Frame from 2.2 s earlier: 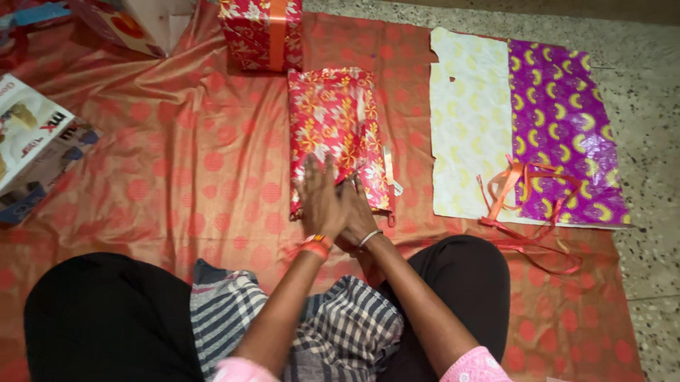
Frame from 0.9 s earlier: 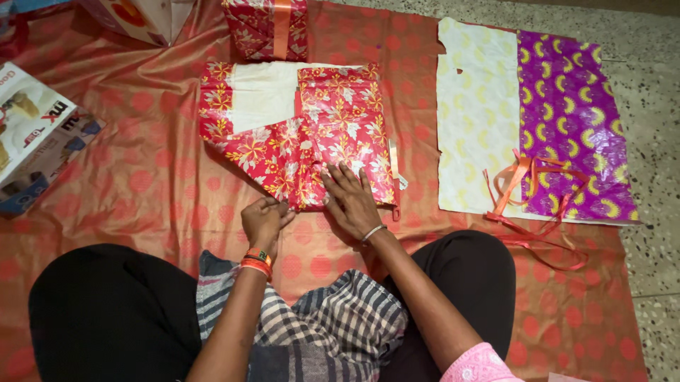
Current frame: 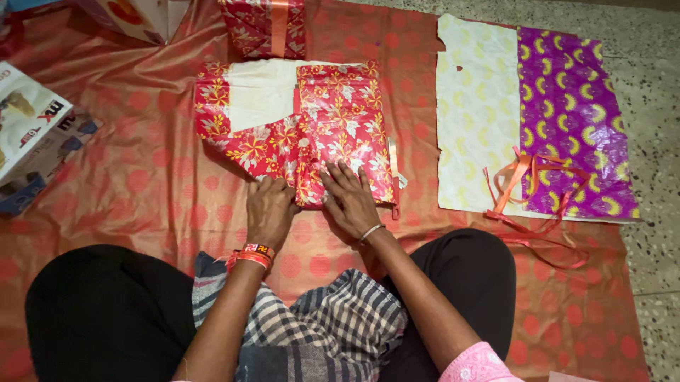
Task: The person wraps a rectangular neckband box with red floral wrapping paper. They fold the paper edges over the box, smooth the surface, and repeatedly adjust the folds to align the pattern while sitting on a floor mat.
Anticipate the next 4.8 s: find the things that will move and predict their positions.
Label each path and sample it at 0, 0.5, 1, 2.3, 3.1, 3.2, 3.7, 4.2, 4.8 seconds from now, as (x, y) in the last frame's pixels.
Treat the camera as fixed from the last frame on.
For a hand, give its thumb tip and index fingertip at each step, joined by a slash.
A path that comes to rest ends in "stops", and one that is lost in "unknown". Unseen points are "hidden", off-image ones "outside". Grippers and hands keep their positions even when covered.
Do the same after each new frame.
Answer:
red floral wrapping paper: (301, 134) (301, 134) (308, 133) (337, 130) (335, 131) (335, 131) (338, 131) (339, 130) (346, 134)
left hand: (300, 208)/(293, 200) (271, 191)/(265, 195) (279, 162)/(270, 176) (351, 175)/(344, 148) (348, 178)/(346, 151) (351, 180)/(346, 152) (353, 188)/(346, 156) (346, 152)/(343, 125) (386, 107)/(371, 79)
right hand: (326, 199)/(323, 170) (325, 198)/(323, 170) (326, 198)/(323, 170) (329, 206)/(327, 181) (371, 173)/(368, 189) (385, 166)/(380, 181) (356, 175)/(354, 156) (360, 172)/(356, 160) (352, 171)/(356, 169)

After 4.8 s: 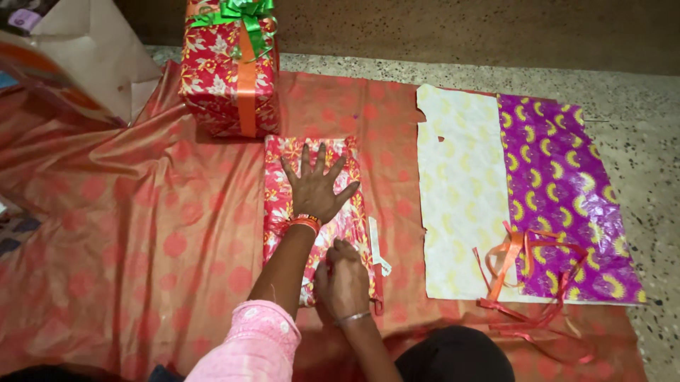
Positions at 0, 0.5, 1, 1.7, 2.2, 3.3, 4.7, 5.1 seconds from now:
red floral wrapping paper: (317, 216) (317, 217) (315, 229) (297, 216) (303, 226) (291, 217) (298, 229) (295, 228)
left hand: (359, 184)/(343, 153) (350, 200)/(339, 166) (326, 316)/(309, 265) (311, 309)/(284, 239) (268, 334)/(218, 282) (208, 268)/(225, 274) (247, 331)/(234, 303) (248, 328)/(229, 299)
right hand: (324, 262)/(329, 258) (324, 263)/(328, 261) (330, 282)/(332, 264) (326, 315)/(331, 285) (318, 319)/(319, 292) (366, 279)/(396, 253) (267, 287)/(275, 249) (281, 286)/(278, 264)

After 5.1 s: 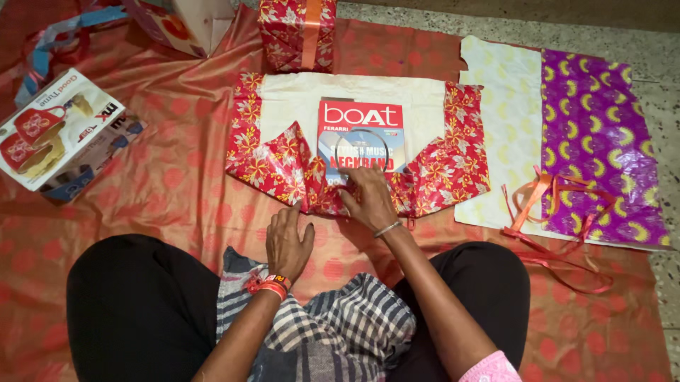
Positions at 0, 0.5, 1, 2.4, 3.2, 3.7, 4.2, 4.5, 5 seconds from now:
left hand: (311, 225)/(298, 200) (309, 222)/(303, 215) (308, 222)/(299, 212) (332, 238)/(306, 207) (351, 250)/(310, 212) (349, 248)/(306, 208) (344, 245)/(308, 206) (338, 231)/(305, 201) (336, 224)/(309, 198)
right hand: (342, 192)/(341, 173) (344, 195)/(347, 187) (329, 199)/(341, 186) (323, 194)/(332, 194) (322, 210)/(328, 194) (323, 206)/(334, 180) (324, 202)/(337, 187) (317, 196)/(339, 201) (331, 206)/(340, 197)

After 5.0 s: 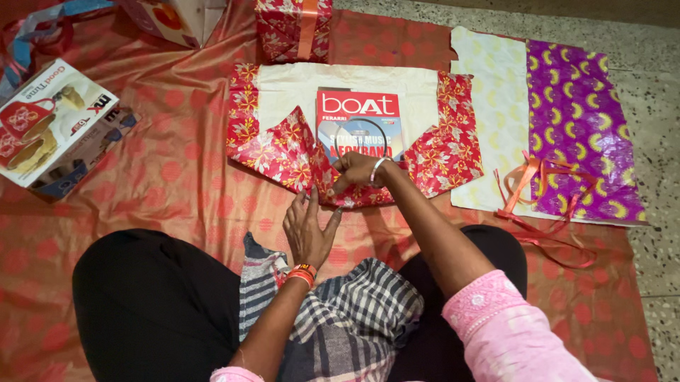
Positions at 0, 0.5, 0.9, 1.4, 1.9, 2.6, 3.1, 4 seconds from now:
left hand: (340, 211)/(312, 186) (342, 211)/(313, 188) (333, 197)/(320, 184) (317, 185)/(315, 187) (322, 182)/(318, 180) (324, 176)/(320, 185) (325, 176)/(325, 180) (331, 193)/(321, 196)
right hand: (334, 193)/(343, 184) (334, 187)/(348, 180) (329, 184)/(328, 182) (437, 182)/(439, 171) (402, 190)/(412, 176) (408, 187)/(410, 180) (409, 181)/(408, 179) (402, 195)/(411, 185)

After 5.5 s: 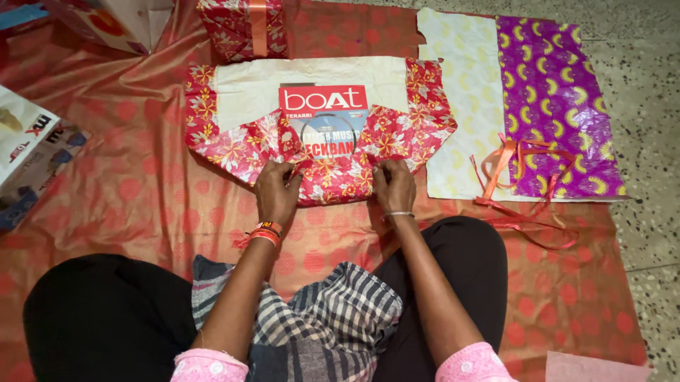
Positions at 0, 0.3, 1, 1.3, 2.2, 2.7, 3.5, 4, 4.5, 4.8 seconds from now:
red floral wrapping paper: (321, 131) (321, 131) (316, 135) (305, 137) (305, 137) (314, 126) stops
left hand: (299, 175)/(293, 169) (298, 173)/(287, 168) (286, 204)/(262, 181) (287, 222)/(262, 196) (312, 227)/(309, 217) (385, 324)/(363, 270) (369, 289)/(358, 284) (344, 211)/(343, 175) (307, 296)/(305, 235) (249, 342)/(270, 299)
right hand: (376, 168)/(380, 167) (377, 165)/(383, 167) (381, 178)/(389, 169) (364, 211)/(369, 197) (381, 204)/(378, 197) (369, 204)/(369, 200) (368, 217)/(367, 208) (371, 200)/(371, 193) (372, 197)/(370, 188) (363, 205)/(365, 197)

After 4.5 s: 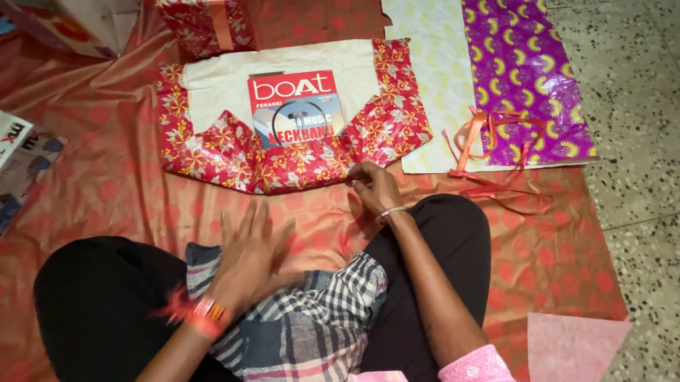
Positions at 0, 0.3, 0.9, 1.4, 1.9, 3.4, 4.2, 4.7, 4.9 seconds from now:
knife with red handle: hidden hidden hidden hidden (365, 186) (461, 156) stops
left hand: (297, 279)/(291, 222) (244, 328)/(261, 286) (248, 333)/(258, 264) (333, 196)/(323, 151) (333, 207)/(325, 151) (332, 214)/(323, 150) (348, 148)/(336, 120) (358, 150)/(367, 140) (353, 149)/(359, 144)
right hand: (356, 182)/(353, 173) (348, 190)/(350, 182) (348, 194)/(347, 186) (363, 177)/(360, 167) (394, 178)/(390, 174) (418, 166)/(430, 154) (366, 181)/(371, 172) stops

